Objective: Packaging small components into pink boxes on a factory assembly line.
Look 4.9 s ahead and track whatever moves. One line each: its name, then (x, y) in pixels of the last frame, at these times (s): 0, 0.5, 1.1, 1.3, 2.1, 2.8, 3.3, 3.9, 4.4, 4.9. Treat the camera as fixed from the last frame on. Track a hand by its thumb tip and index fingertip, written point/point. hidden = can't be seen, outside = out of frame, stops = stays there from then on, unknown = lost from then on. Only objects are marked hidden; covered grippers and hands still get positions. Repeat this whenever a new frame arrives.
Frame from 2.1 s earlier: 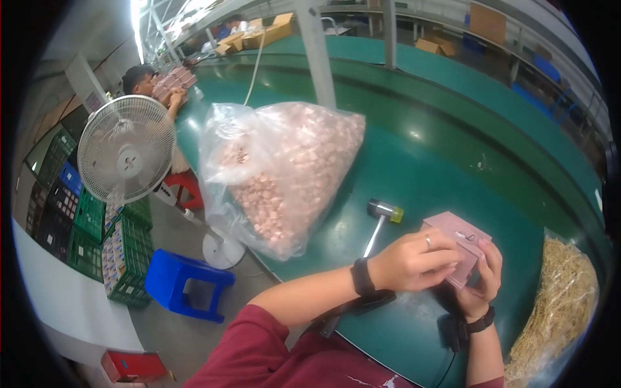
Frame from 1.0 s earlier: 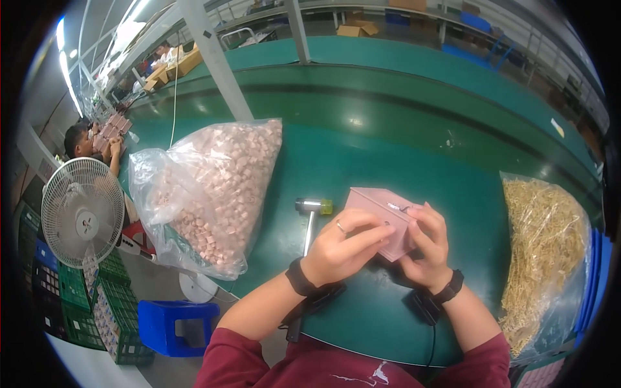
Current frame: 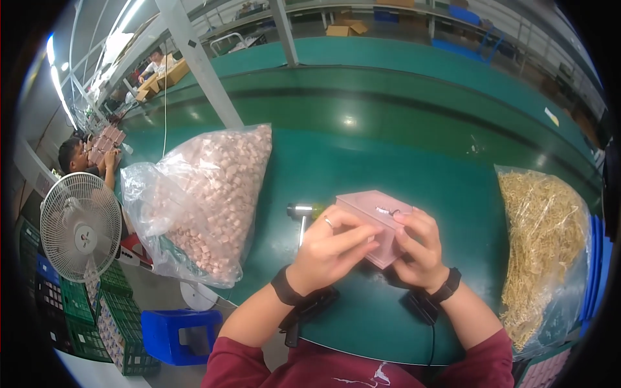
pink plastic box: (379, 221) (379, 221) (378, 223) (383, 223) (377, 226) (376, 228) (390, 241) (377, 224) (389, 219) (387, 220)
small pink knob: hidden hidden (366, 235) (374, 234) (363, 230) (350, 240) hidden hidden hidden hidden
left hand: (374, 246)/(378, 230) (375, 235)/(384, 216) (366, 239)/(369, 225) (370, 243)/(368, 230) (348, 217)/(346, 192) (345, 161)/(393, 190) (396, 204)/(399, 211) (377, 221)/(376, 201) (385, 223)/(371, 219) (388, 228)/(380, 220)
right hand: (396, 249)/(391, 231) (397, 250)/(394, 228) (393, 252)/(395, 227) (396, 252)/(400, 226) (390, 251)/(391, 229) (388, 253)/(380, 236) (390, 256)/(381, 243) (393, 246)/(398, 220) (400, 240)/(413, 210) (402, 244)/(415, 214)

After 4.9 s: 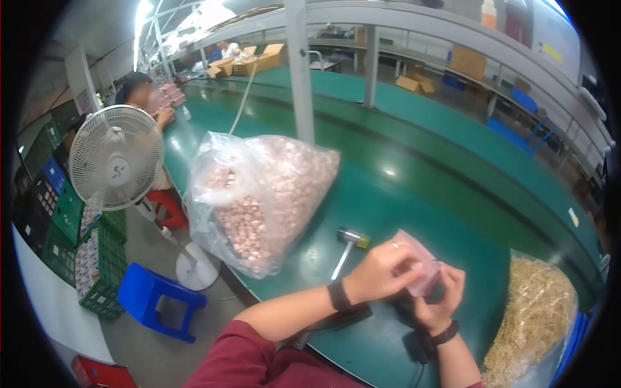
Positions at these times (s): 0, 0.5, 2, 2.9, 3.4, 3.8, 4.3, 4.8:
small pink knob: hidden hidden hidden (419, 256) (421, 285) (422, 303) (427, 303) (427, 298)
left hand: (418, 269)/(415, 261) (414, 271)/(417, 245) (404, 275)/(411, 232) (393, 253)/(403, 237) (408, 265)/(410, 220) (409, 294)/(420, 231) (412, 297)/(421, 229) (412, 288)/(418, 232)
right hand: (419, 289)/(440, 265) (417, 289)/(435, 266) (414, 292)/(427, 271) (416, 284)/(443, 257) (448, 280)/(450, 248) (458, 258)/(429, 247) (447, 262)/(425, 256) (452, 260)/(427, 251)

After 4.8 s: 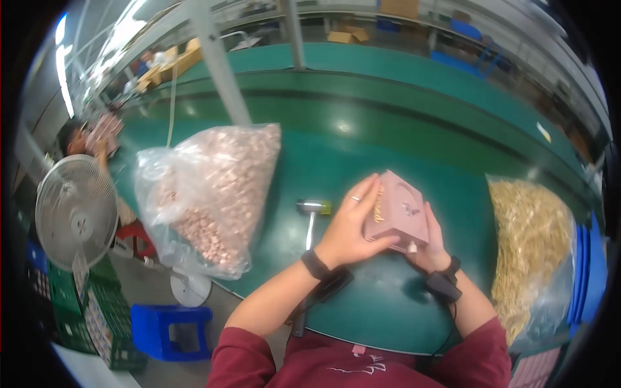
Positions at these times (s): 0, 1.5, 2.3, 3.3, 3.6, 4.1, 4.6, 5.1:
small pink knob: (412, 247) (417, 241) (415, 239) (421, 239) (422, 237) (418, 242) stops
right hand: (427, 201)/(398, 198) (434, 198)/(405, 194) (435, 199)/(406, 195) (439, 199)/(414, 195) (438, 200)/(413, 197) (437, 201)/(412, 197) (437, 202)/(410, 199) (435, 201)/(407, 198)

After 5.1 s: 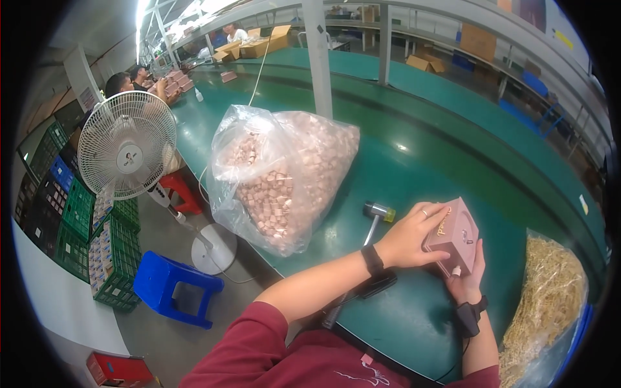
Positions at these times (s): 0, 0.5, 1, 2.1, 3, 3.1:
pink plastic box: (453, 237) (453, 237) (453, 238) (498, 218) hidden hidden
small pink knob: (456, 272) (457, 272) (455, 272) (497, 257) hidden hidden
left hand: (443, 258)/(447, 208) (444, 257)/(445, 220) (442, 258)/(443, 221) (445, 245)/(443, 221) (410, 203)/(411, 193) (410, 205)/(410, 195)
right hand: (482, 238)/(458, 229) (482, 239)/(458, 229) (483, 240)/(458, 228) (531, 217)/(512, 206) unknown

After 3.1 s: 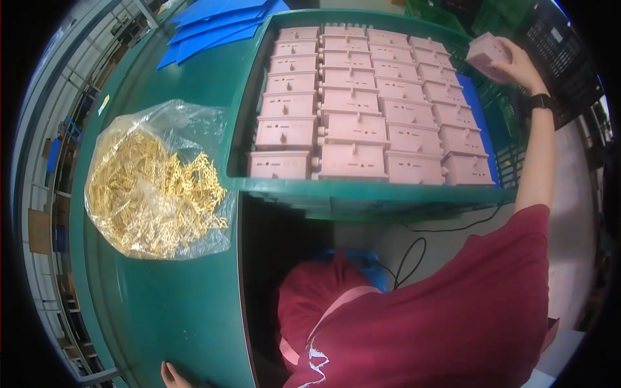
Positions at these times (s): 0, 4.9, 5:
left hand: (167, 364)/(163, 361) outside outside

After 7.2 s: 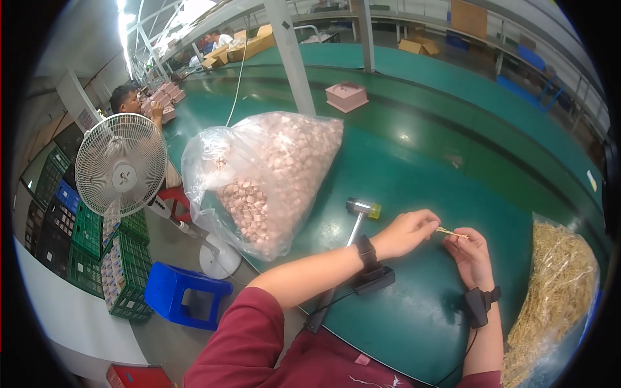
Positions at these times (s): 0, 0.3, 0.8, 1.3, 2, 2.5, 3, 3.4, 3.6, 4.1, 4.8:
pink plastic box: (346, 96) (346, 96) (346, 96) (346, 96) (346, 96) (455, 116) (461, 268) (426, 282) (417, 272) (413, 267) (431, 275)
gold script lettering piece: (449, 232) (451, 236) (444, 232) (460, 223) (457, 219) (455, 219) (471, 270) (442, 265) (432, 256) (429, 261) (428, 266)
left hand: (434, 222)/(435, 224) (438, 231)/(435, 234) (439, 230)/(432, 230) (424, 225)/(414, 191) (394, 125)/(362, 107) (411, 115)/(389, 107) (404, 217)/(410, 223) (415, 239)/(417, 237) (417, 240)/(419, 239) (420, 247)/(419, 239) (420, 259)/(419, 234)
right hand: (462, 238)/(457, 230) (458, 241)/(453, 232) (460, 234)/(455, 229) (469, 227)/(467, 223) (463, 229)/(460, 227) (461, 227)/(460, 224) (479, 275)/(483, 263) (451, 273)/(454, 266) (442, 267)/(445, 261) (439, 270)/(441, 265) (441, 271)/(458, 234)

